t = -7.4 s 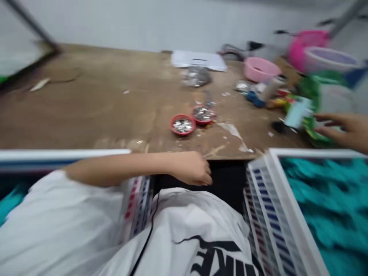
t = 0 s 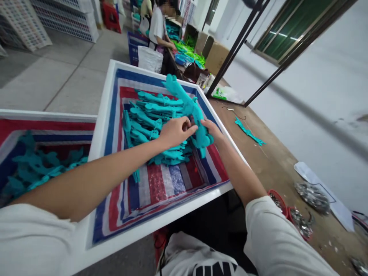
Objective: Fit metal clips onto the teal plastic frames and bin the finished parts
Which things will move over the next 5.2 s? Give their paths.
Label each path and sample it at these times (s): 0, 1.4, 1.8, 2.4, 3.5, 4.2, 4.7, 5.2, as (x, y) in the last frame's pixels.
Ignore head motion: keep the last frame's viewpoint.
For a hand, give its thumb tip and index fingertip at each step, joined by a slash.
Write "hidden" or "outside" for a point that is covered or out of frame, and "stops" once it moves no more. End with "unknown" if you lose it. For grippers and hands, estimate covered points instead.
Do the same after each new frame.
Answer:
teal plastic frame: hidden (154, 174) (165, 153) (193, 102) hidden hidden hidden hidden
teal plastic frame: hidden hidden hidden hidden hidden (199, 97) (188, 115) (220, 108)
right hand: (198, 118)/(191, 120) (166, 188)/(162, 181) unknown

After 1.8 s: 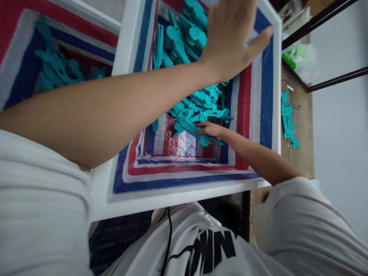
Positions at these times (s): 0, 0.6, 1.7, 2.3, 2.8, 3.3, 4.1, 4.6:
teal plastic frame: (194, 115) (290, 51) hidden hidden hidden hidden hidden hidden
teal plastic frame: hidden hidden hidden (297, 46) (259, 75) (301, 84) hidden hidden

